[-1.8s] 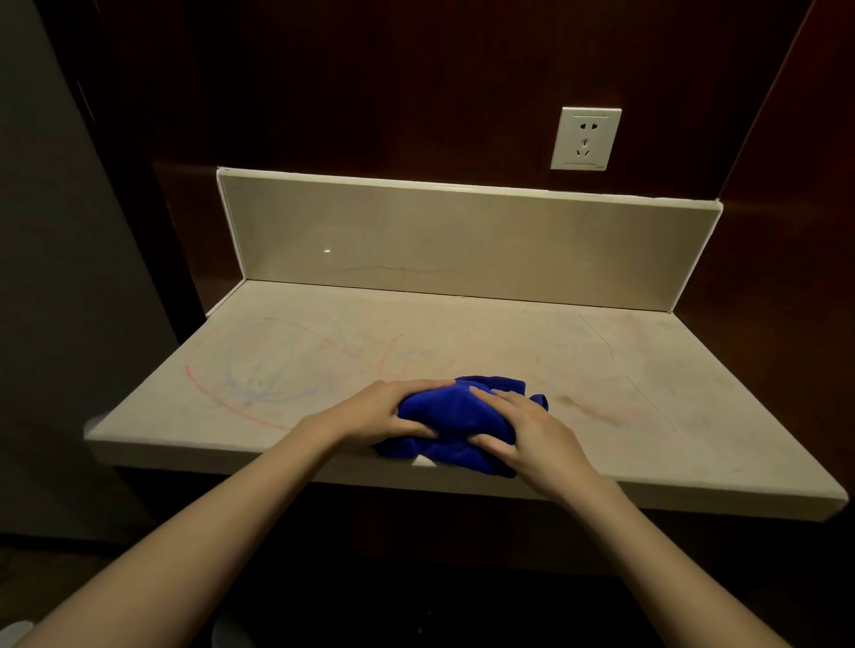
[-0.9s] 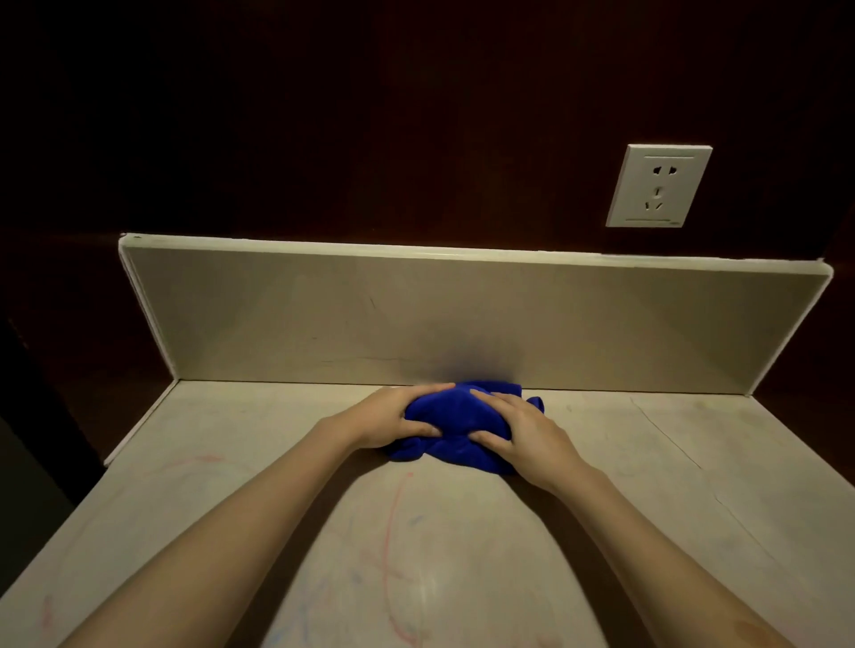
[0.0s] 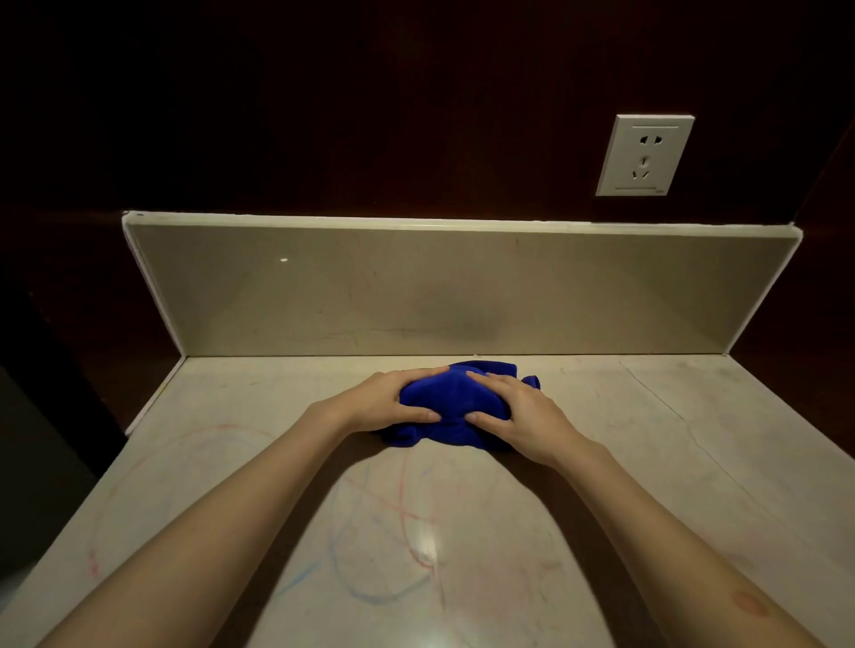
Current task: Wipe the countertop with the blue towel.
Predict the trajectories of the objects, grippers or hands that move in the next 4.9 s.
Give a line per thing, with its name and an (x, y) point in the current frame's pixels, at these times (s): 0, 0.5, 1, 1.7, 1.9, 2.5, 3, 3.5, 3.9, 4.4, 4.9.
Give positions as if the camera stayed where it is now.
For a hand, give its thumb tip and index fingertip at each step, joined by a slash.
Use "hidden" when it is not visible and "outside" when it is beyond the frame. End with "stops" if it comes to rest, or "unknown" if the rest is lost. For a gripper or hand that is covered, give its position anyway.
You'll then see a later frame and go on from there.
blue towel: (456, 405) (458, 547) outside (410, 461) (401, 413) (397, 376) (382, 423) (344, 597) outside outside (319, 460)
left hand: (439, 414)/(451, 367) (436, 575)/(451, 488) outside/(448, 600) (384, 465)/(407, 411) (380, 415)/(399, 370) (384, 384)/(398, 342) (369, 434)/(381, 381) (318, 619)/(347, 525) outside/(320, 644) outside/(320, 567) (295, 460)/(319, 407)
right hand: (465, 407)/(467, 362) (475, 572)/(472, 483) outside/(481, 609) (422, 465)/(422, 404) (411, 412)/(415, 366) (406, 380)/(413, 340) (391, 433)/(401, 379) (360, 627)/(369, 522) outside/(350, 639) outside/(344, 563) (333, 458)/(339, 400)

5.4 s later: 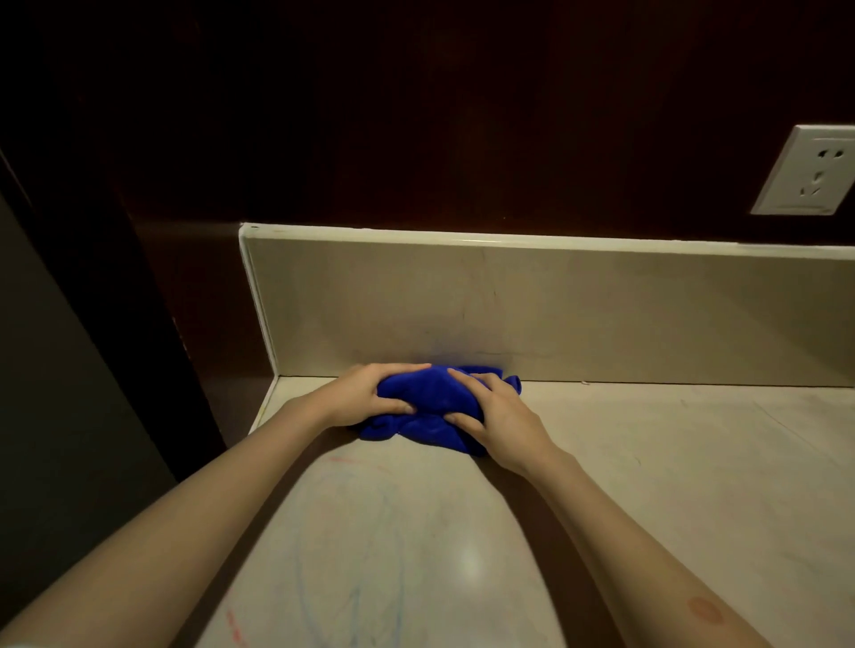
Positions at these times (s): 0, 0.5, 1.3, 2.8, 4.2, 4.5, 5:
blue towel: (433, 406) (427, 423) outside (360, 427) (320, 628) outside outside
left hand: (411, 408)/(431, 365) (411, 427)/(427, 381) outside/(402, 610) (335, 422)/(360, 371) outside/(307, 550) outside outside
right hand: (446, 406)/(452, 360) (440, 429)/(449, 378) outside/(434, 600) (364, 426)/(378, 375) outside/(329, 538) outside outside

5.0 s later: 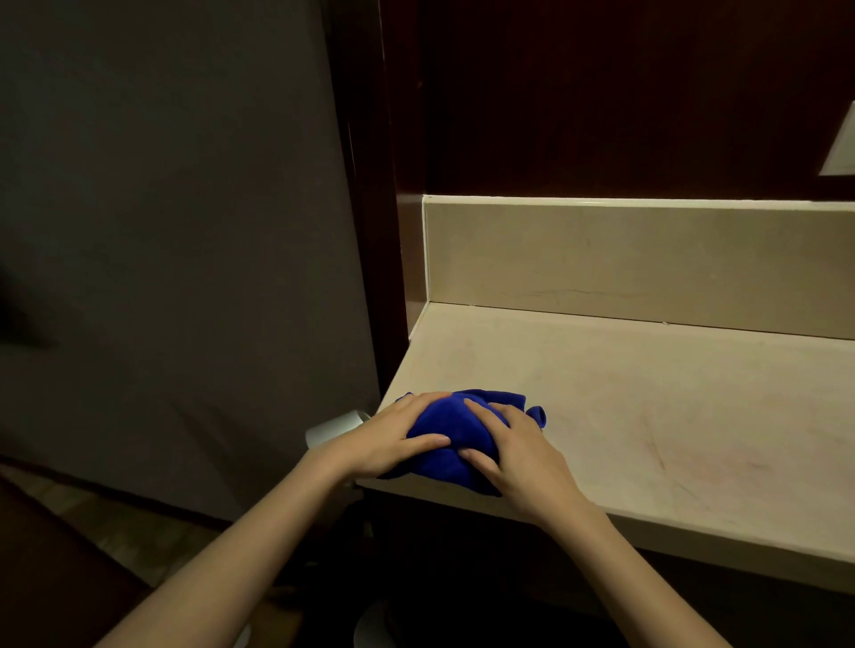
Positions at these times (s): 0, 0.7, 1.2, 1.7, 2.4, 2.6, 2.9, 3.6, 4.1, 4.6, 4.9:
blue towel: (462, 437) (471, 346) (479, 316) (481, 317) (618, 329) (662, 335) (682, 337) (528, 323) (466, 319) (512, 329) (600, 342)
left hand: (451, 431)/(456, 394) (466, 334)/(470, 315) (473, 308)/(475, 291) (482, 311)/(479, 295) (619, 322)/(606, 299) (667, 327)/(653, 303) (679, 329)/(668, 307) (522, 315)/(521, 301) (462, 315)/(459, 296) (516, 332)/(511, 309) (606, 344)/(597, 314)
right hand: (460, 438)/(465, 385) (473, 336)/(481, 307) (479, 309)/(487, 284) (485, 314)/(490, 286) (626, 328)/(623, 298) (676, 336)/(673, 304) (690, 337)/(689, 306) (529, 318)/(536, 289) (466, 318)/(472, 288) (521, 330)/(518, 298) (617, 345)/(610, 310)

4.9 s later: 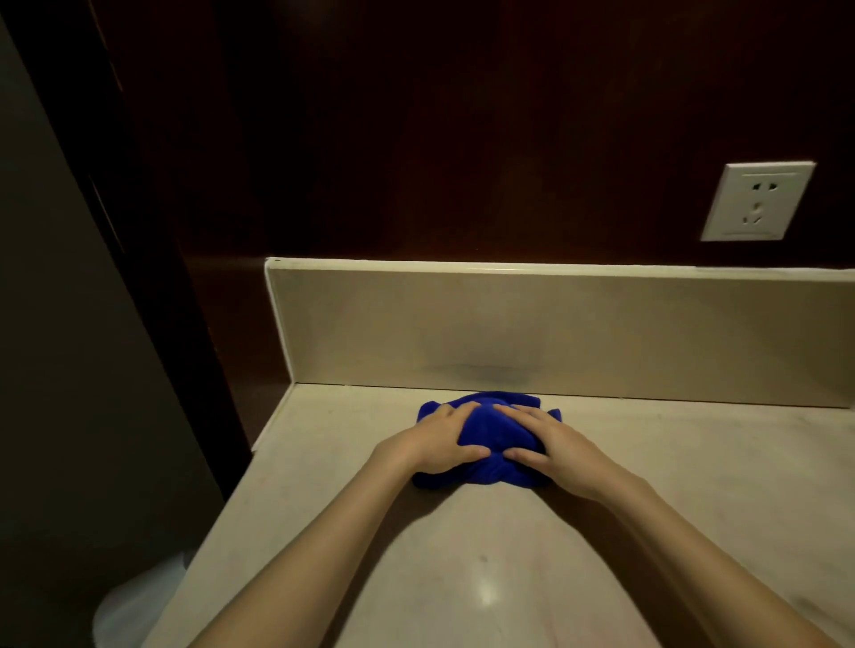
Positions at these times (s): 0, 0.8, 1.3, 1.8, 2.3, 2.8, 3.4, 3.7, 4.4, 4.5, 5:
blue towel: (490, 440) (600, 450) (412, 454) (288, 467) (353, 476) (543, 483) (602, 491) (522, 494) (236, 514) (233, 515) (300, 533)
left hand: (496, 446)/(487, 399) (588, 458)/(582, 411) (401, 463)/(410, 417) (273, 480)/(292, 427) (337, 487)/(347, 428) (537, 491)/(537, 431) (590, 504)/(591, 448) (504, 504)/(517, 449) (215, 531)/(236, 471) (208, 534)/(230, 472) (287, 560)/(306, 479)
right hand: (508, 445)/(500, 397) (608, 457)/(600, 408) (413, 461)/(422, 406) (275, 480)/(303, 419) (354, 486)/(357, 425) (556, 498)/(548, 433) (615, 511)/(611, 446) (527, 513)/(531, 447) (242, 527)/(252, 457) (235, 529)/(246, 458) (319, 553)/(317, 475)

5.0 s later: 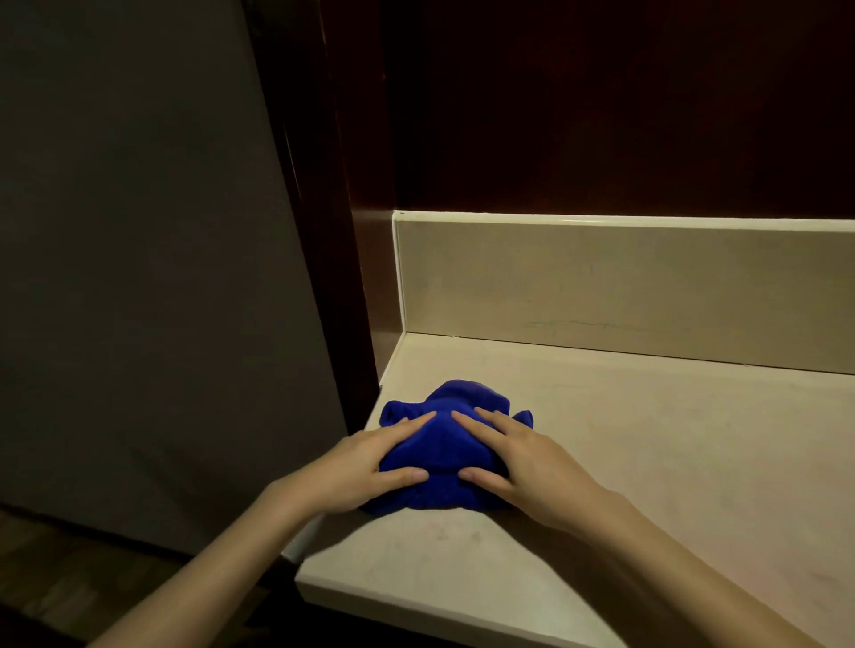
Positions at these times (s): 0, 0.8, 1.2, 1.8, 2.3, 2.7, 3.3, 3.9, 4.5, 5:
blue towel: (445, 449) (792, 523) (780, 521) (462, 480) (349, 488) (391, 498) (688, 548) (843, 587) (502, 537) (342, 521)
left hand: (438, 469)/(445, 406) (768, 541)/(768, 461) (752, 546)/(752, 464) (439, 503)/(461, 434) (326, 515)/(350, 440) (366, 529)/(391, 445) (669, 583)/(671, 479) (816, 614)/(802, 506) (477, 568)/(498, 476) (321, 566)/(349, 466)
right hand: (463, 467)/(455, 403) (850, 578)/(799, 475) (854, 577)/(800, 470) (477, 519)/(470, 435) (357, 523)/(362, 440) (403, 544)/(399, 455) (743, 620)/(702, 496) outside/(848, 526) (535, 614)/(519, 495) (345, 575)/(354, 472)

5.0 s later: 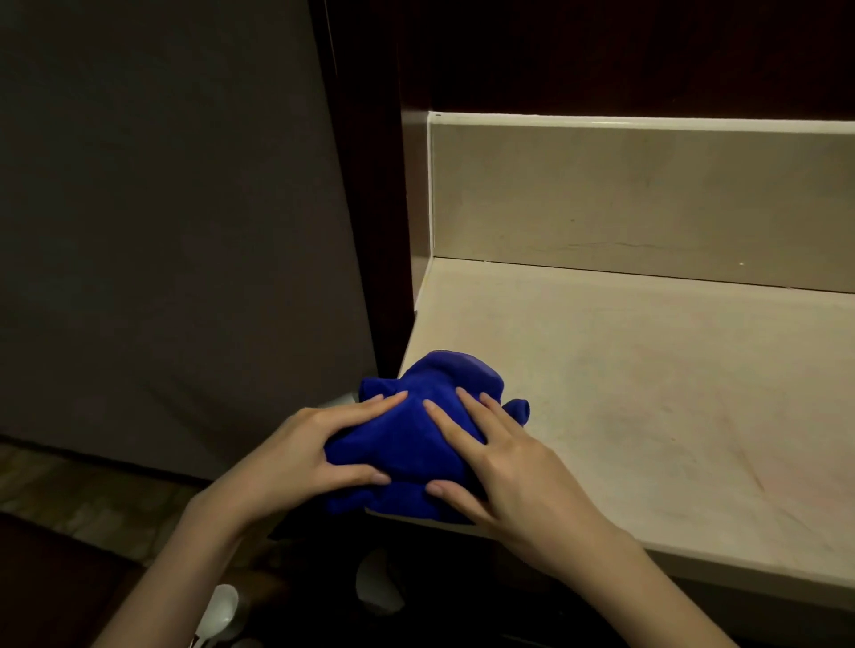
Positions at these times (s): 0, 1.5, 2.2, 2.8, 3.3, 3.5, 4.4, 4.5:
blue towel: (414, 438) outside outside (812, 434) (768, 342) (753, 317) (825, 308) outside
left hand: (398, 481)/(412, 386) outside outside (788, 458)/(796, 371) (758, 350)/(754, 294) (743, 325)/(736, 276) (833, 315)/(813, 263) outside/(853, 266)
right hand: (427, 488)/(420, 391) outside outside outside/(825, 387) (795, 354)/(776, 298) (780, 324)/(763, 275) outside/(844, 266) outside

